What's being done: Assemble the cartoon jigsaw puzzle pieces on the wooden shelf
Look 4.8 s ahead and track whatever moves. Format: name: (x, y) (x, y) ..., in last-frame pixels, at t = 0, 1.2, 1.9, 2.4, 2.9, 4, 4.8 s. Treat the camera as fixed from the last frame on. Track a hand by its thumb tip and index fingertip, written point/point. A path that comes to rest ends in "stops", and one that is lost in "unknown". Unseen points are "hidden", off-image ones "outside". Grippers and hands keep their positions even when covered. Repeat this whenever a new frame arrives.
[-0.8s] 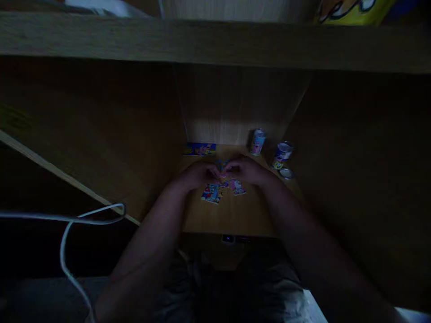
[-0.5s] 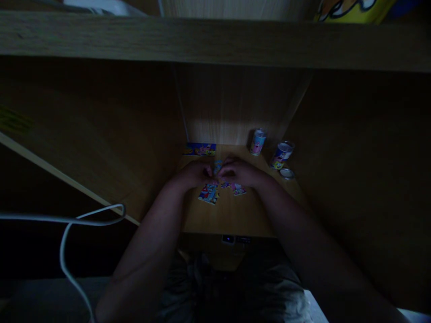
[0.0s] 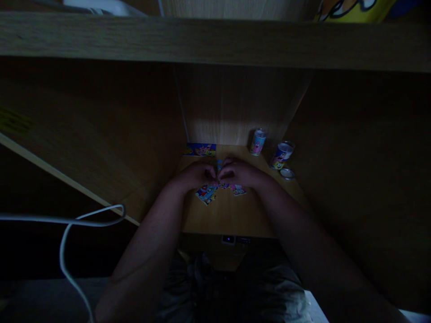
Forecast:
blue cartoon jigsaw section: (207, 194) (213, 190) hidden hidden hidden (211, 185) (211, 183)
pink cartoon jigsaw section: (238, 190) (238, 190) (234, 194) (232, 199) stops
left hand: (217, 185)/(215, 181) (221, 177)/(220, 179) (228, 195)/(229, 194) (231, 200)/(237, 197) (231, 201)/(234, 200) (230, 201)/(233, 202) (234, 204)/(236, 200)
right hand: (220, 183)/(219, 181) (239, 176)/(234, 178) (239, 188)/(238, 187) (234, 186)/(235, 186) (230, 185)/(236, 187) (234, 183)/(237, 185) (245, 181)/(238, 182)

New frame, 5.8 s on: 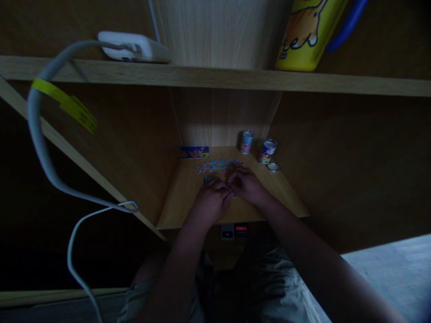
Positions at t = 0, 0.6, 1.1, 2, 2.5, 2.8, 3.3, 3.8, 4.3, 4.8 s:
pink cartoon jigsaw section: hidden (232, 192) (232, 192) (232, 192) (232, 192) (232, 192) (232, 191) (239, 187) stops
left hand: (230, 196)/(231, 198) (228, 198)/(227, 201) (226, 199)/(228, 200) (229, 200)/(229, 201) (231, 200)/(231, 201) (231, 200)/(231, 196) (230, 200)/(230, 196) (236, 205)/(239, 196) (238, 208)/(243, 195) (238, 208)/(242, 191)
right hand: (229, 185)/(230, 183) (232, 179)/(227, 180) (226, 189)/(225, 188) (230, 182)/(231, 183) (249, 172)/(246, 172) (236, 178)/(236, 179) (234, 191)/(238, 191) (240, 183)/(243, 185) stops

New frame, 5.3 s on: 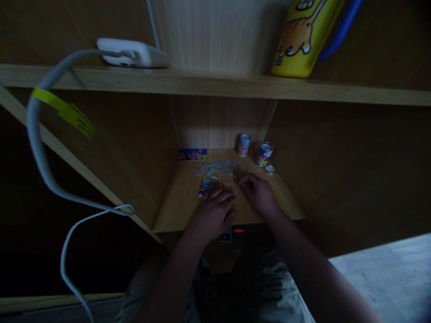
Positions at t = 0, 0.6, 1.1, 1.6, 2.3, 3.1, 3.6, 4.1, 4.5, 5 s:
blue cartoon jigsaw section: (207, 185) (206, 185) (209, 187) (206, 192) (211, 200) (213, 201) (217, 198) (220, 197) hidden hidden
left hand: (235, 212)/(239, 199) (233, 208)/(237, 194) (207, 197)/(210, 190) (203, 199)/(203, 201) (209, 204)/(208, 208) (214, 208)/(213, 204) (218, 204)/(215, 199) (216, 202)/(216, 201) (226, 207)/(225, 208) (225, 207)/(225, 207)
right hand: (241, 184)/(240, 185) (232, 192)/(228, 191) (236, 190)/(230, 192) (231, 196)/(222, 193) (224, 190)/(221, 175) (221, 202)/(220, 195) (225, 195)/(226, 196) (228, 189)/(230, 190) (231, 187)/(230, 191) (231, 186)/(231, 186)

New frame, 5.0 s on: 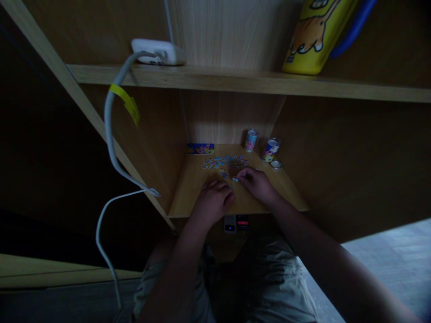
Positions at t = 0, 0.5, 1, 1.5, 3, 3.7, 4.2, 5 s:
left hand: (233, 197)/(233, 197) (234, 198)/(237, 190) (231, 195)/(231, 194) (216, 189)/(222, 188) (223, 190)/(218, 186) (219, 188)/(216, 185) (218, 187)/(219, 188) (221, 186)/(221, 186)
right hand: (238, 178)/(238, 178) (238, 178)/(238, 179) (231, 185)/(231, 182) (234, 182)/(234, 184) (227, 192)/(230, 189) (228, 191)/(231, 188) (229, 190)/(226, 185) (229, 189)/(231, 189)

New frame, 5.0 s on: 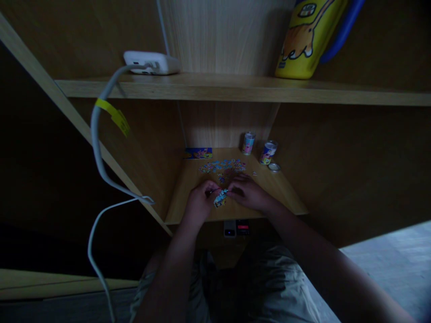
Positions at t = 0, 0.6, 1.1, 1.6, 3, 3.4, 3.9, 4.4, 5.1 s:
left hand: (219, 190)/(218, 191) (214, 187)/(214, 189) (205, 188)/(209, 187) (204, 188)/(210, 186) (199, 195)/(207, 186) (211, 188)/(210, 187) (202, 185)/(207, 185) (202, 189)/(207, 187) (204, 189)/(208, 187)

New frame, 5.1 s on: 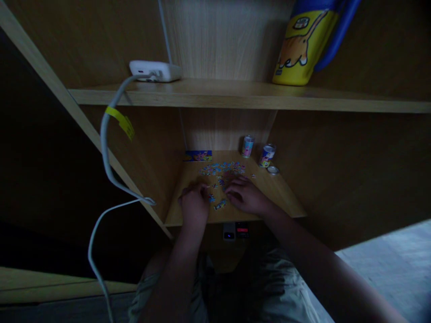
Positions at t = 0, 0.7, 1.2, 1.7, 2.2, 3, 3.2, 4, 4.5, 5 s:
blue cartoon jigsaw section: (220, 205) (220, 205) (223, 203) (223, 203) (222, 205) hidden hidden (210, 197) (214, 201) (213, 200)
left hand: (203, 191)/(208, 189) (211, 188)/(211, 180) (215, 192)/(219, 193) (225, 213)/(222, 211) (222, 210)/(221, 206) (221, 209)/(217, 206) (222, 209)/(218, 208) (197, 190)/(202, 189) (204, 190)/(204, 195) (214, 204)/(210, 196)
right hand: (228, 196)/(225, 196) (251, 196)/(243, 193) unknown

